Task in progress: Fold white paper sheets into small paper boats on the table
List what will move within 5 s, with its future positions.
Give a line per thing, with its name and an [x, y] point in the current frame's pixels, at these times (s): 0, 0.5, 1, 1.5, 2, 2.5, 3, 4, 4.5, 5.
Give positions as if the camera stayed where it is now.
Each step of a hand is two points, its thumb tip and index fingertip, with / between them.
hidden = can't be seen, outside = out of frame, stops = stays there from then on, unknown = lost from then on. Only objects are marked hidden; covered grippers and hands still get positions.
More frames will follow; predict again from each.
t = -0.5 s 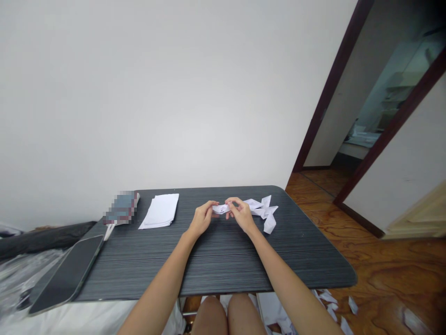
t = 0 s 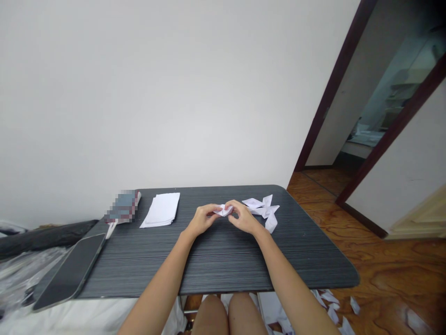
left hand: [221, 215]/[225, 210] [220, 211]/[221, 204] [220, 212]/[222, 210] [220, 210]/[218, 200] [221, 212]/[221, 210] [220, 209]/[219, 204] [218, 210]/[221, 207] [218, 211]/[222, 207] [218, 209]/[220, 208] [223, 213]/[223, 212]
right hand: [230, 215]/[226, 211] [227, 209]/[227, 208] [226, 211]/[228, 211] [227, 210]/[227, 212] [226, 210]/[228, 203] [229, 206]/[231, 197] [228, 215]/[226, 213] [227, 216]/[225, 217] [229, 206]/[229, 207] [224, 210]/[225, 210]

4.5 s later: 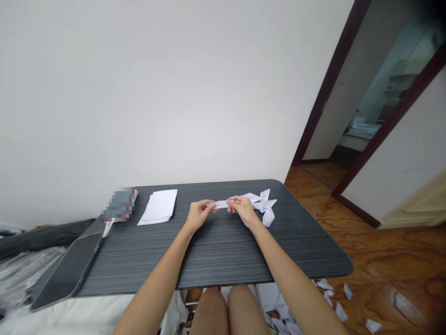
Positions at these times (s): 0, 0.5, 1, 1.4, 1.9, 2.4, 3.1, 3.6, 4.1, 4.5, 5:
white paper boat: [221, 205] [220, 208] [224, 203] [220, 205] [234, 205] hidden hidden [246, 206] stops
white paper sheet: [159, 206] [159, 206] [159, 206] [159, 206] [159, 206] [159, 206] [159, 205] [208, 201] [214, 210] [208, 212] [215, 213]
left hand: [216, 205]/[217, 203] [221, 209]/[221, 208] [205, 198]/[208, 196] [210, 201]/[213, 203] [176, 199]/[179, 193] [169, 212]/[172, 203] [167, 206]/[171, 205] [201, 187]/[206, 192] [210, 197]/[213, 202] [209, 196]/[211, 198] [213, 200]/[214, 192]
right hand: [226, 201]/[227, 202] [222, 206]/[222, 206] [232, 196]/[228, 202] [228, 201]/[221, 197] [247, 194]/[241, 190] [224, 206]/[218, 202] [224, 207]/[219, 207] [229, 198]/[221, 194] [228, 194]/[219, 190] [220, 201]/[214, 198] [222, 201]/[222, 202]

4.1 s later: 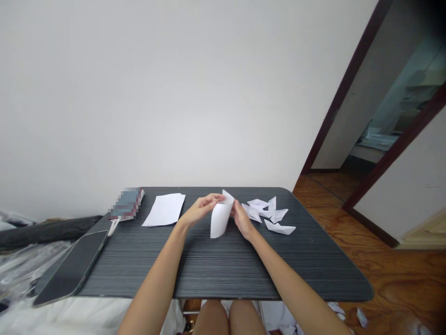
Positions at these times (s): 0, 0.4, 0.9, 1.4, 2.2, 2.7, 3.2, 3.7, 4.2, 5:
white paper sheet: [221, 215] [215, 217] [222, 218] [223, 218] [222, 216] [222, 213] [217, 209] [214, 205] [223, 202] [220, 219]
left hand: [218, 202]/[220, 208] [216, 200]/[217, 203] [220, 204]/[221, 197] [221, 203]/[222, 202] [218, 201]/[220, 202] [214, 199]/[216, 201] [207, 195]/[209, 197] [202, 194]/[203, 196] [211, 199]/[213, 191] [211, 202]/[214, 201]
right hand: [235, 200]/[226, 195] [227, 207]/[221, 203] [229, 207]/[228, 208] [230, 206]/[230, 208] [232, 204]/[232, 207] [230, 207]/[228, 213] [227, 212]/[226, 214] [223, 212]/[222, 217] [235, 206]/[231, 210] [235, 210]/[231, 215]

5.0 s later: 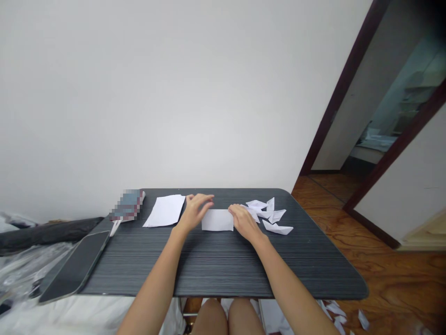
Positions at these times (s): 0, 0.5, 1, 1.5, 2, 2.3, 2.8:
white paper sheet: [217, 220] [225, 208] [228, 212] [230, 211] [231, 209] [232, 209] [229, 215]
left hand: [209, 204]/[212, 202] [216, 202]/[218, 203] [217, 202]/[225, 210] [222, 207]/[225, 212] [223, 207]/[225, 214] [223, 207]/[226, 214] [221, 209]/[223, 205]
right hand: [233, 211]/[228, 216] [226, 209]/[224, 204] [233, 212]/[225, 206] [235, 212]/[227, 210] [235, 211]/[229, 214] stops

